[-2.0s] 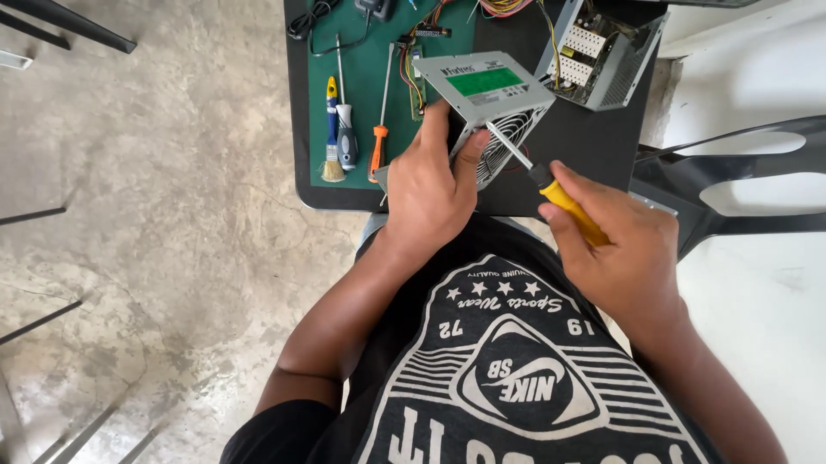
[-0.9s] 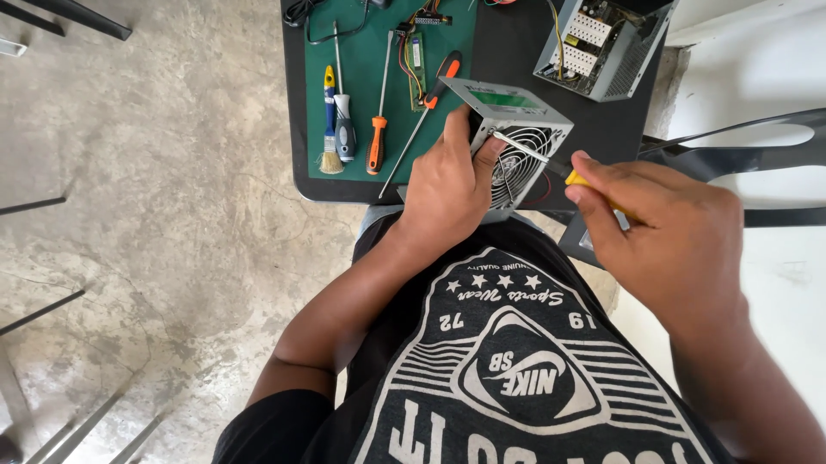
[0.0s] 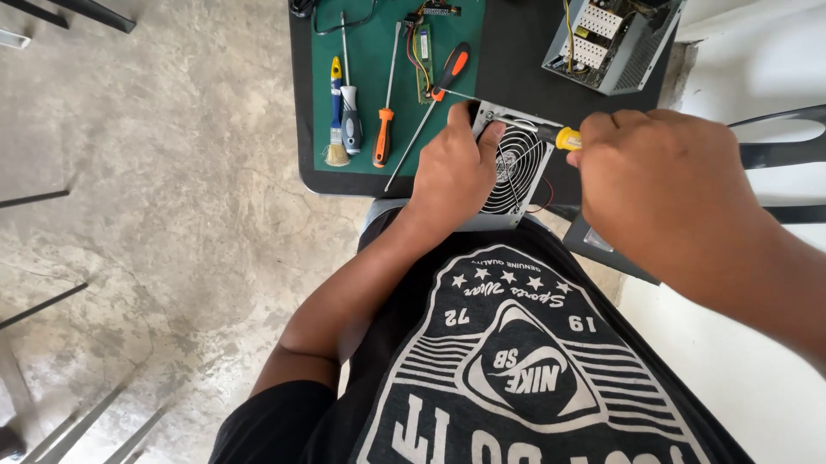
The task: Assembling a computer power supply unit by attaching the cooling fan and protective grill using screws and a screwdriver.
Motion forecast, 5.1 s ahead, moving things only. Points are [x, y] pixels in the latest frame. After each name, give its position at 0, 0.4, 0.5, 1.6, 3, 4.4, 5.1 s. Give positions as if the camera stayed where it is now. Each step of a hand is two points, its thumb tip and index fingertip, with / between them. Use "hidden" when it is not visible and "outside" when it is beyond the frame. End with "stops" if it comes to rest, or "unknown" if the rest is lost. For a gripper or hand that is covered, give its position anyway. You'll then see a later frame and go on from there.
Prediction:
grey power supply cover with fan and grill: [508, 162] [510, 163] [512, 163] [523, 150] [519, 155] [462, 114] [451, 10]
yellow-handled screwdriver: [563, 137] [554, 144] [556, 145] [584, 176] [571, 191] [527, 180] [555, 129]
left hand: [497, 128]/[477, 119] [500, 130]/[484, 113] [502, 131]/[486, 114] [517, 154]/[494, 125] [516, 166]/[491, 146] [472, 133]/[447, 99] [480, 37]/[450, 6]
right hand: [588, 146]/[615, 173] [604, 148]/[597, 193] [595, 148]/[596, 197] [585, 179]/[630, 194] [571, 164]/[581, 229] [530, 154]/[524, 206] [550, 148]/[567, 120]

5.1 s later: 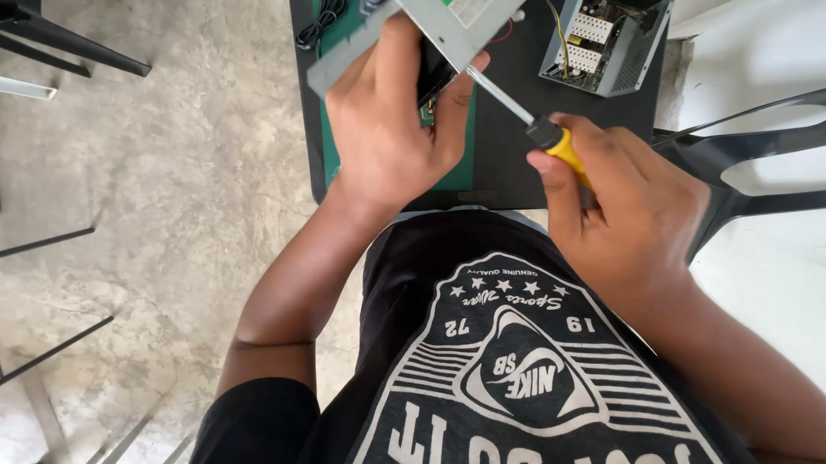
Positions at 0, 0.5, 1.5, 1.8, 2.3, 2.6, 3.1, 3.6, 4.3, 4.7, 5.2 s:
grey power supply cover with fan and grill: [439, 36] [457, 47] [467, 48] [491, 62] [437, 133] [430, 152] [428, 148] [440, 146] [466, 107] [618, 44] [612, 62]
yellow-handled screwdriver: [546, 135] [534, 144] [796, 44] [633, 76] [565, 134] [570, 120] [576, 123] [592, 115] [654, 87] [751, 144] [767, 135]
left hand: [468, 58]/[437, 32] [476, 67]/[448, 45] outside [398, 2]/outside [430, 148]/[404, 113] [425, 177]/[396, 121] [419, 199]/[397, 127] [428, 200]/[409, 128] [393, 159]/[367, 61] [521, 177]/[496, 94] [535, 182]/[466, 72]
right hand: [542, 154]/[557, 126] [537, 159]/[529, 199] [730, 32]/[713, 81] [618, 150]/[578, 39] [537, 153]/[540, 156] [519, 148]/[541, 147] [508, 176]/[554, 156] [529, 158]/[567, 149] [526, 167]/[603, 134] [586, 138]/[675, 161] [621, 139]/[694, 160]

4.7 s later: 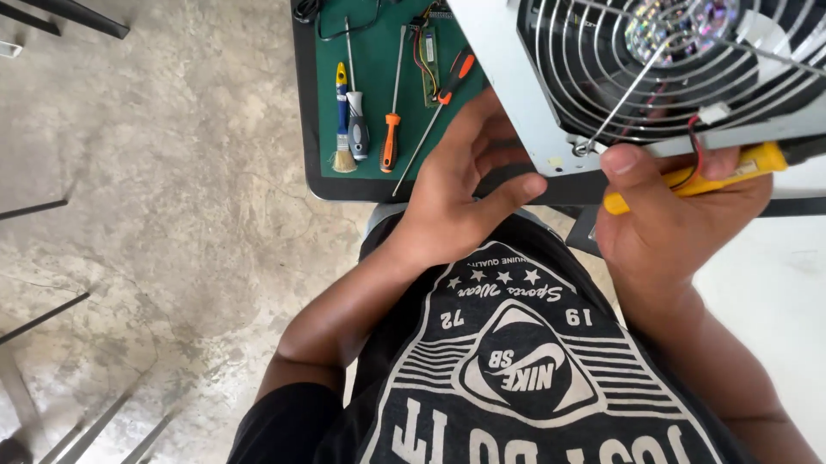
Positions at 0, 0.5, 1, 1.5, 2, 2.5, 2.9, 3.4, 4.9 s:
grey power supply cover with fan and grill: [658, 45] [649, 64] [604, 70] [539, 98] [479, 84] [264, 117] [247, 106] [277, 89] [284, 25]
yellow-handled screwdriver: [772, 156] [791, 149] [768, 126] [689, 108] [615, 107] [521, 136] [549, 115] stops
left hand: [541, 182]/[519, 90] [559, 190]/[489, 64] [502, 85]/outside [518, 146]/[508, 79] [480, 125]/[455, 100] [302, 170]/[213, 105] [272, 135]/[227, 90] [292, 119]/[271, 90] [298, 51]/[273, 23]
right hand: [611, 144]/[704, 174] [650, 147]/[725, 174] [620, 165]/[705, 169] [581, 169]/[648, 153] [586, 111]/[580, 124] [517, 149]/[538, 132] [495, 10]/[489, 18] outside unknown

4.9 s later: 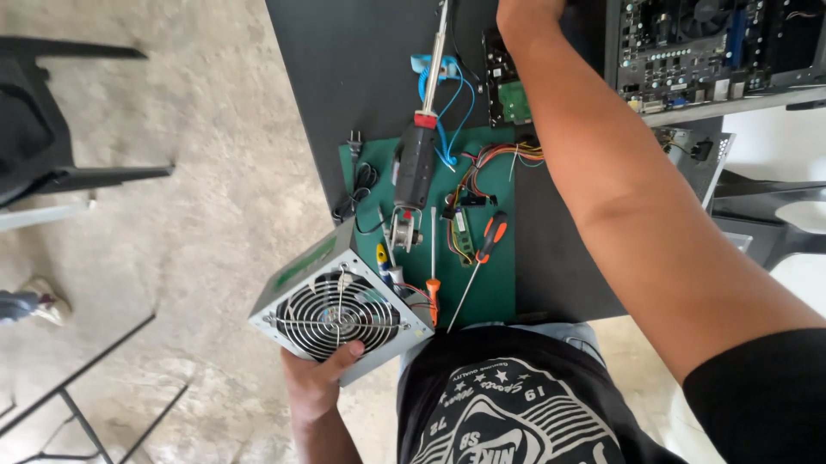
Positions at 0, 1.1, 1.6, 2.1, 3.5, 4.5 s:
grey power supply cover with fan and grill: [338, 309] [326, 307] [338, 304] [358, 302] outside outside
left hand: [358, 341]/[327, 301] [346, 331]/[319, 299] [359, 337]/[334, 302] [385, 344]/[328, 294] outside outside

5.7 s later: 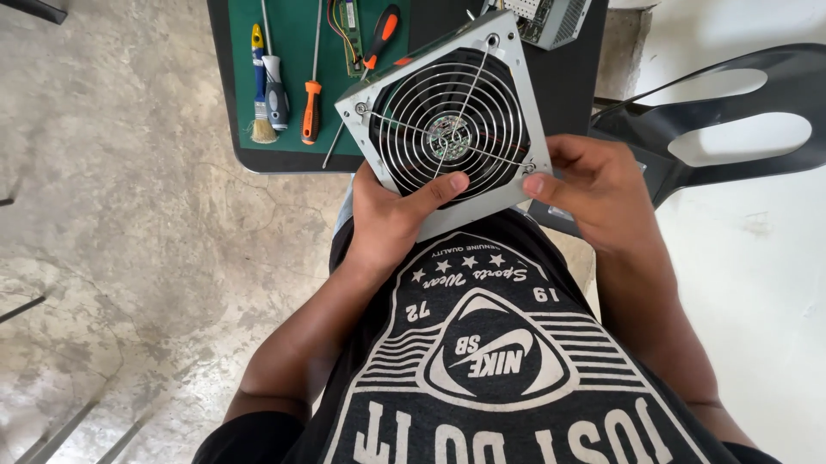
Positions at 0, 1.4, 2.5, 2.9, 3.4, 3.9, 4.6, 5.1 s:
grey power supply cover with fan and grill: [447, 134] [439, 180] [383, 144] [395, 147] [398, 155] [403, 155] [398, 154] [394, 165]
yellow-handled screwdriver: [496, 41] [496, 41] [486, 6] [431, 5] [422, 17] [443, 31] [437, 42] [444, 87]
small metal screw: [529, 166] [485, 134] [410, 89] [423, 88] [416, 83] [420, 84] [418, 96] [417, 103]
left hand: [463, 176]/[428, 132] [486, 164]/[455, 131] [414, 106]/[443, 32] [426, 97]/[450, 60] [436, 113]/[455, 59] [437, 115]/[406, 82] [434, 93]/[415, 66] [396, 80]/[405, 91]
right hand: [520, 188]/[519, 161] [488, 158]/[469, 128] [511, 46]/[510, 50] [517, 148]/[516, 120] [505, 147]/[504, 125] [504, 138]/[515, 127] [498, 134]/[519, 128] [491, 129]/[542, 180]

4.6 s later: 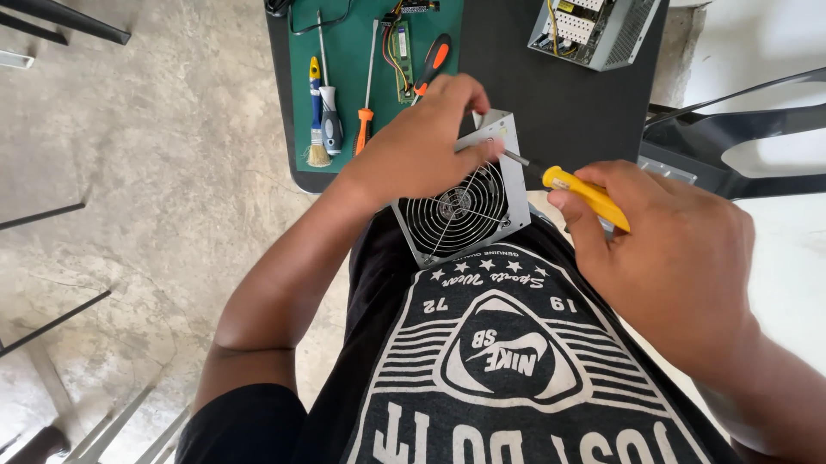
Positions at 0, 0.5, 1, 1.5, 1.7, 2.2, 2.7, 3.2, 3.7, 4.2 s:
grey power supply cover with fan and grill: [462, 200] [456, 207] [458, 211] [459, 217] [461, 222] [465, 182] [482, 132] [494, 128] [489, 110] [472, 148]
yellow-handled screwdriver: [554, 177] [542, 186] [545, 190] [521, 184] [546, 202] [555, 177] [542, 207] [539, 221] [551, 214] [551, 236]
small metal screw: [486, 149] [483, 154] [489, 159] [492, 163] [489, 167] [484, 130] [492, 142] [502, 137] [499, 136] [510, 160]
left hand: [501, 145]/[481, 116] [462, 130]/[468, 138] [466, 126]/[464, 129] [429, 160]/[473, 158] [445, 169]/[482, 162] [489, 143]/[457, 136] [480, 148]/[475, 106] [489, 142]/[487, 96] [492, 142]/[482, 96] [500, 163]/[496, 117]
right hand: [567, 191]/[587, 183] [558, 181]/[607, 230] [563, 174]/[602, 223] [583, 240]/[567, 243] [551, 220]/[581, 230] [569, 199]/[584, 185] [536, 219]/[563, 248] [549, 207]/[548, 258] [543, 228]/[559, 215] [553, 251]/[541, 283]

